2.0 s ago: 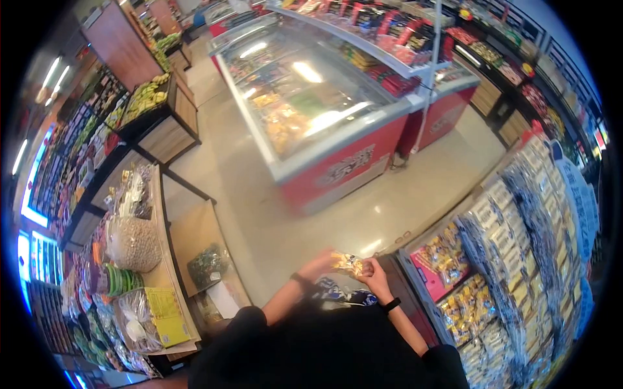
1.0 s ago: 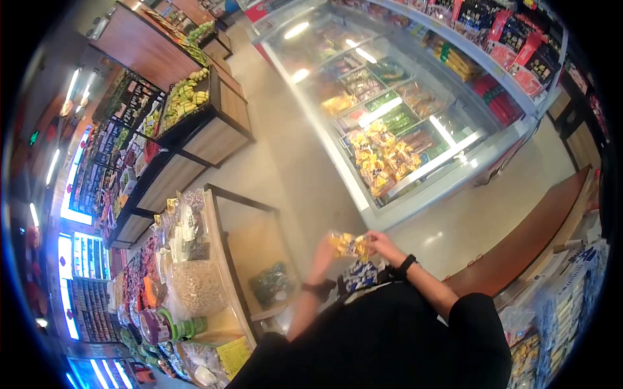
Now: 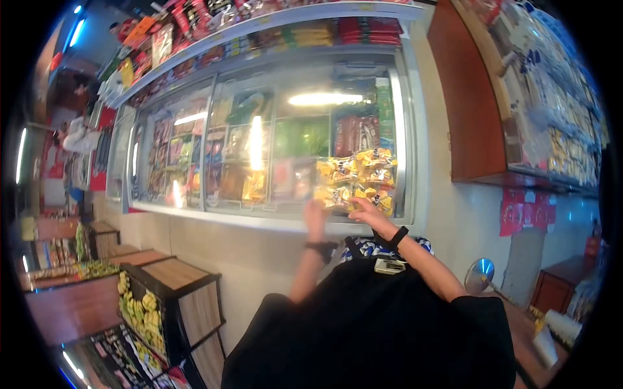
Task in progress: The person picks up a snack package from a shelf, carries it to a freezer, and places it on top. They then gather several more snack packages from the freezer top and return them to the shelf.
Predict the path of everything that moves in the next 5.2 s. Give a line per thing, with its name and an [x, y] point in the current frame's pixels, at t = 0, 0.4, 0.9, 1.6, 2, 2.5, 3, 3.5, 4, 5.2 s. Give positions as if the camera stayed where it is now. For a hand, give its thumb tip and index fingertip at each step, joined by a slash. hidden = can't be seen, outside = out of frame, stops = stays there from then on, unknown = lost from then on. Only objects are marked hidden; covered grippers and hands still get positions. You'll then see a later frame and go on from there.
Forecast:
yellow snack package: [334, 198] [340, 194] [362, 196] hidden hidden hidden hidden hidden hidden hidden
yellow snack package: hidden hidden hidden hidden hidden hidden [546, 138] [549, 140] [548, 190] [436, 244]
left hand: [320, 201]/[320, 198] [326, 197]/[322, 192] [370, 206]/[356, 200] [534, 200]/[535, 196] [556, 174]/[553, 165] [546, 141]/[537, 132] [534, 134]/[532, 133] [548, 141]/[544, 139] [535, 187]/[532, 189] [425, 263]/[420, 257]
right hand: [352, 214]/[350, 202] [354, 212]/[350, 200] [452, 225]/[446, 220] [535, 228]/[533, 225] [556, 192]/[553, 189] [549, 146]/[546, 138] [546, 137]/[540, 127] [541, 144]/[539, 137] [552, 186]/[551, 184] [436, 227]/[432, 222]

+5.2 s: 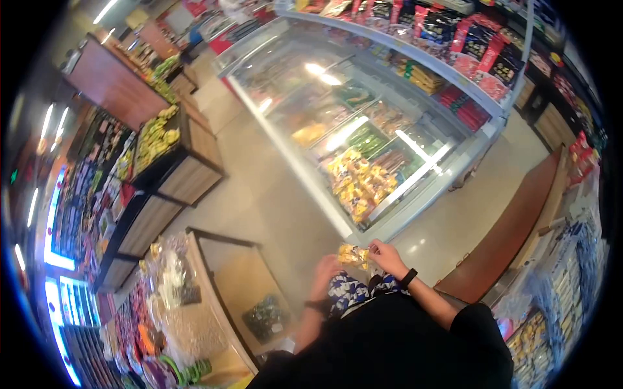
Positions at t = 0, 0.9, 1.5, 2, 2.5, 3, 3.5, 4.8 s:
yellow snack package: [355, 257] [359, 195] [361, 205] hidden hidden hidden hidden hidden
left hand: [336, 261]/[338, 257] [346, 188]/[352, 182] [379, 237]/[381, 238] [440, 340]/[445, 336] [478, 349]/[487, 342] [513, 341]/[516, 335] [521, 327]/[519, 325] [419, 324]/[417, 319]
right hand: [371, 254]/[372, 248] [371, 213]/[378, 209] [395, 290]/[398, 288] [417, 358]/[417, 354] [461, 367]/[463, 364] [511, 343]/[511, 340] [521, 333]/[522, 327] [441, 326]/[444, 326]

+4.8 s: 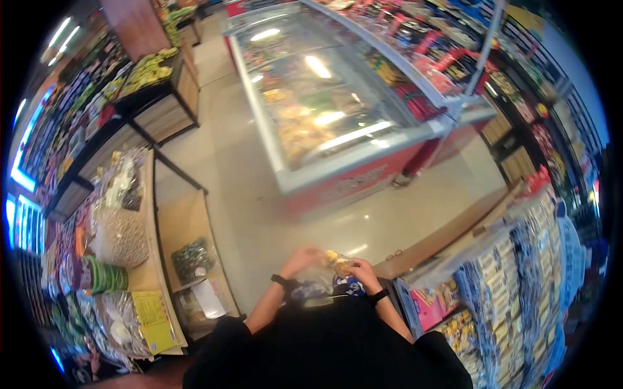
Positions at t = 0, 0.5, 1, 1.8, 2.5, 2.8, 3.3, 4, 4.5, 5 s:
yellow snack package: [337, 263] [271, 223] [255, 161] [300, 111] hidden hidden hidden hidden hidden hidden
left hand: [320, 256]/[320, 253] [252, 226]/[253, 222] [241, 161]/[239, 159] [286, 105]/[289, 104] [295, 138]/[299, 137] [290, 217]/[292, 220] [308, 291]/[312, 295] [398, 313]/[407, 308] [432, 301]/[437, 292] [428, 291]/[428, 277]
right hand: [344, 268]/[348, 271] [286, 217]/[287, 219] [271, 157]/[270, 159] [299, 121]/[305, 122] [283, 181]/[285, 178] [270, 242]/[273, 239] [276, 301]/[279, 297] [383, 342]/[383, 337] [432, 306]/[435, 303] [437, 305]/[438, 299]

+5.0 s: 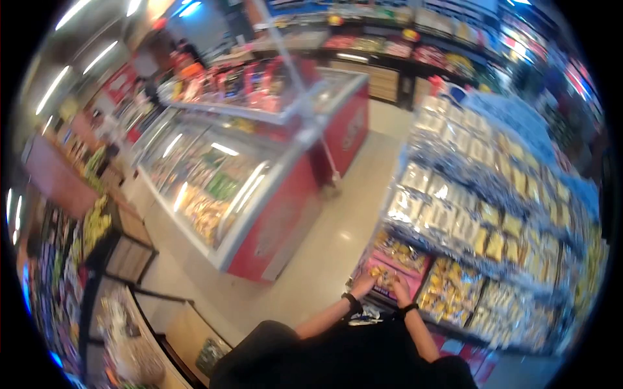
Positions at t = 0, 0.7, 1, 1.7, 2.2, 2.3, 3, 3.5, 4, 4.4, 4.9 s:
yellow snack package: [384, 279] [354, 310] [303, 304] [205, 296] [177, 259] [178, 250] [187, 222] stops
left hand: [376, 272]/[368, 261] [351, 298]/[345, 305] [293, 296]/[294, 301] [194, 298]/[196, 296] [169, 259]/[170, 257] [168, 249]/[169, 246] [178, 218]/[182, 219] [178, 218]/[181, 218] [186, 253]/[186, 253] [209, 299]/[212, 298] [267, 330]/[270, 330]
right hand: [388, 280]/[386, 273] [350, 311]/[347, 311] [304, 310]/[301, 311] [208, 293]/[208, 293] [178, 253]/[179, 253] [182, 249]/[183, 248] [181, 224]/[187, 222] [184, 233]/[187, 230] [194, 270]/[197, 269] [215, 323]/[218, 321] [262, 344]/[265, 341]

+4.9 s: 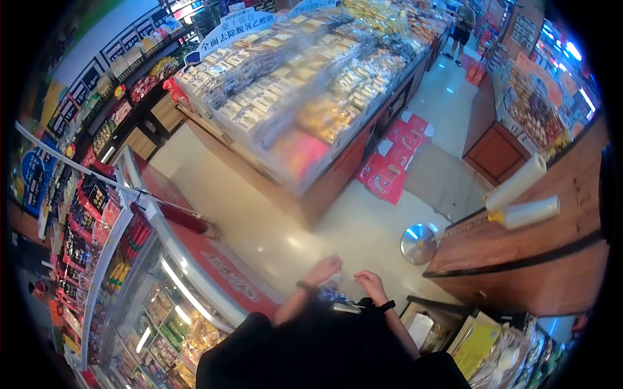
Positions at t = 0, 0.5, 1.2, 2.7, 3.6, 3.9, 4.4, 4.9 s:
yellow snack package: hidden hidden hidden [315, 155] [313, 318] [285, 348] [231, 347] [226, 352]
left hand: [341, 262]/[342, 263] [326, 197]/[321, 190] [306, 149]/[297, 147] [306, 167]/[313, 167] [324, 324]/[324, 323] [303, 350]/[303, 350] [241, 356]/[242, 352] [229, 353]/[232, 350]
right hand: [360, 278]/[356, 275] [346, 205]/[342, 205] [314, 145]/[311, 146] [326, 159]/[326, 162] [311, 295]/[315, 294] [290, 326]/[292, 323] [254, 327]/[258, 327] [249, 335]/[252, 335]

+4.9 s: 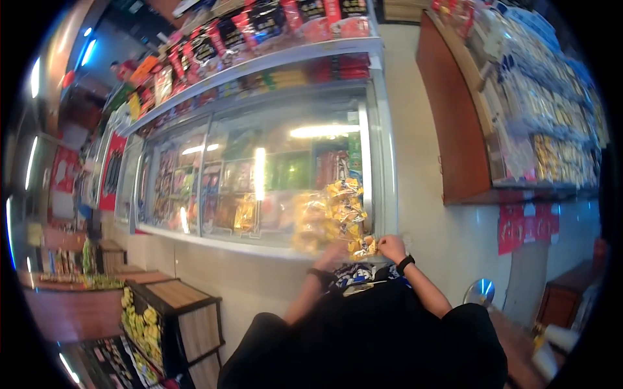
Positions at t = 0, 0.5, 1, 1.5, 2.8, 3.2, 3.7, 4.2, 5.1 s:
yellow snack package: hidden hidden hidden hidden hidden [525, 140] [527, 174] [518, 209] [438, 269]
left hand: [350, 245]/[350, 242] [351, 238]/[355, 237] [387, 245]/[386, 239] [502, 257]/[499, 257] [529, 151]/[525, 143] [522, 144]/[514, 135] [521, 167]/[515, 163] [509, 205]/[505, 204] [434, 280]/[430, 273]
right hand: [379, 245]/[380, 246] [380, 249]/[380, 246] [432, 265]/[429, 263] [475, 279]/[473, 277] [536, 165]/[534, 166] [536, 150]/[527, 141] [534, 173]/[528, 174] [529, 202]/[526, 208] [440, 253]/[440, 258]

